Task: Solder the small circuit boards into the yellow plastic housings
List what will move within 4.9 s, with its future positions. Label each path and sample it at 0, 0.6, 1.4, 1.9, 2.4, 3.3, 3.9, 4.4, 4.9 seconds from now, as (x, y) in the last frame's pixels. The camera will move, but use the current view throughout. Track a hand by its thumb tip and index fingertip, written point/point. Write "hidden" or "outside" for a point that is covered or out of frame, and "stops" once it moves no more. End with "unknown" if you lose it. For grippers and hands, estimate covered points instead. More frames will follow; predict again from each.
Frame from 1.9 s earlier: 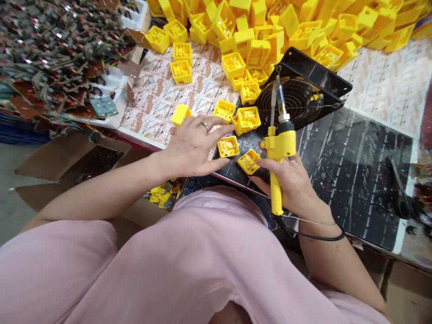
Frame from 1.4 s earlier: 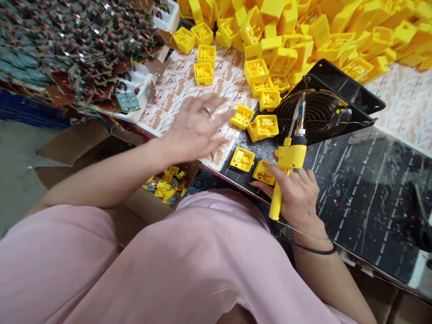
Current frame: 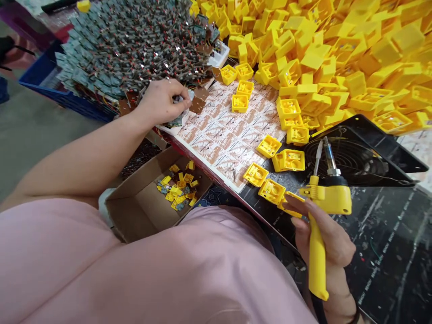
yellow soldering gun: (324, 200) (307, 175) (303, 168) (320, 206) (339, 250) (333, 247) (306, 231) (339, 241) (334, 243)
small green circuit board: (180, 101) (262, 176) (230, 172) hidden hidden hidden hidden hidden hidden
left hand: (194, 94)/(188, 103) (256, 163)/(249, 174) (253, 163)/(251, 164) (244, 166)/(246, 168) (246, 169)/(245, 170) (251, 164)/(247, 165) (250, 165)/(247, 165) (251, 164)/(246, 164) (252, 167)/(246, 168)
right hand: (291, 208)/(305, 197) (264, 184)/(270, 185) (252, 189)/(269, 178) unknown

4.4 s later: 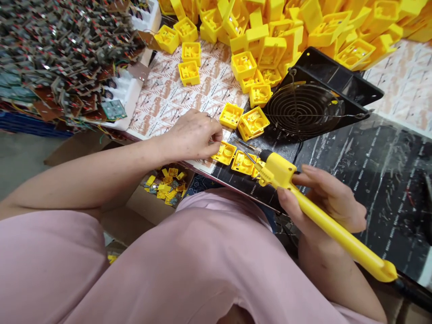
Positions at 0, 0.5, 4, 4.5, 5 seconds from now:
yellow soldering gun: (300, 195) (296, 199) (280, 208) (290, 197) (301, 187)
left hand: (216, 141)/(214, 143) (215, 144)/(213, 147) (215, 153)/(211, 154) (216, 152)/(210, 153) (183, 108)/(186, 110)
right hand: (274, 187)/(303, 170) (274, 191)/(298, 172) (259, 201)/(261, 180) unknown

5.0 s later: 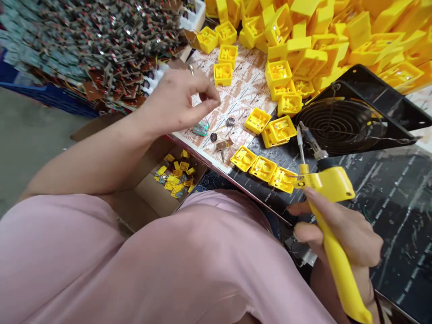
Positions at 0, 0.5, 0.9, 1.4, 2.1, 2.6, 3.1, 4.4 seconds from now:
yellow soldering gun: (327, 202) (289, 163) (294, 174) (293, 172) (308, 173) (304, 184) hidden (312, 232)
yellow plastic housing: (284, 180) (274, 178) (286, 179) stops
yellow plastic housing: (244, 158) (244, 158) (244, 158) (244, 158) (244, 158) (237, 157) (231, 156) hidden
small green circuit board: (200, 129) (198, 128) (209, 101) (243, 169) (242, 183) hidden hidden hidden
left hand: (217, 107)/(216, 109) (201, 133)/(194, 123) (226, 102)/(220, 87) (242, 164)/(250, 166) (252, 177)/(258, 169) (250, 182)/(241, 181) (236, 148)/(234, 150) (243, 150)/(233, 153)
right hand: (293, 218)/(303, 191) (263, 180)/(265, 172) (257, 182)/(263, 178) (252, 180)/(275, 159) (257, 180)/(290, 170) (259, 186)/(274, 183) unknown

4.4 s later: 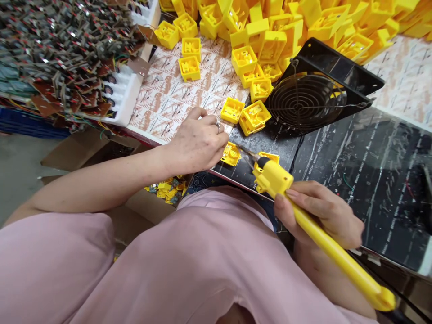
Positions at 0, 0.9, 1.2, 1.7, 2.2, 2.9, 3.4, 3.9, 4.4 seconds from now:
yellow soldering gun: (297, 207) (310, 197) (311, 196) (308, 198) (314, 196) (249, 146) (316, 210) (295, 211) (300, 189)
left hand: (223, 142)/(215, 146) (221, 139)/(220, 139) (219, 141)/(215, 142) (220, 149)/(218, 154) (223, 140)/(223, 147) (222, 151)/(219, 155) (223, 153)/(217, 158) stops
right hand: (269, 190)/(282, 196) (286, 182)/(317, 167) (286, 182)/(315, 169) (282, 190)/(309, 170) (298, 210)/(324, 171) (231, 163)/(229, 154) (307, 207)/(311, 179) (271, 205)/(277, 205) unknown

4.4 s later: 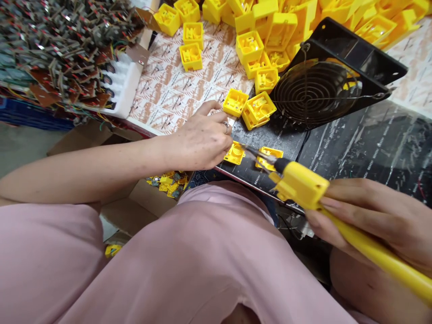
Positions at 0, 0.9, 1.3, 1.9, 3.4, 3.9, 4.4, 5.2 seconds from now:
yellow soldering gun: (303, 187) (310, 156) (283, 146) (276, 142) hidden hidden (304, 201) (282, 201)
yellow plastic housing: (269, 158) (269, 158) (258, 159) (251, 157) (254, 155) stops
yellow plastic housing: (236, 103) (236, 103) (227, 107) (231, 156) (229, 151) stops

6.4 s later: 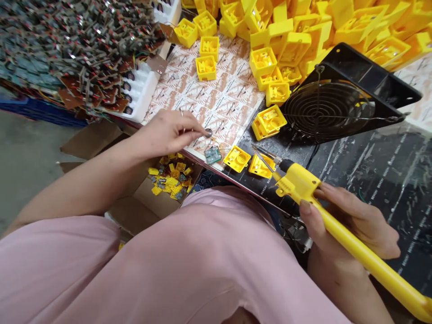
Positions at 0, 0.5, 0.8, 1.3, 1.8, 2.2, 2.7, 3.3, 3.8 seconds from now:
yellow soldering gun: (321, 207) (320, 210) (320, 211) (319, 215) (297, 219) (307, 224) (312, 201) (316, 179) (290, 158)
yellow plastic housing: (237, 159) (237, 159) (237, 159) (237, 159) (239, 159) (240, 159) (239, 160) (162, 189) hidden
yellow plastic housing: (206, 67) (206, 67) (206, 67) (206, 67) (206, 67) (206, 67) (206, 67) (206, 67) (223, 144)
left hand: (203, 135)/(206, 138) (218, 142)/(212, 143) (231, 145)/(229, 146) (225, 155)/(227, 158) (225, 155)/(221, 158) (227, 156)/(220, 157) (226, 154)/(224, 151) (199, 105)/(200, 96) (222, 130)/(226, 95)

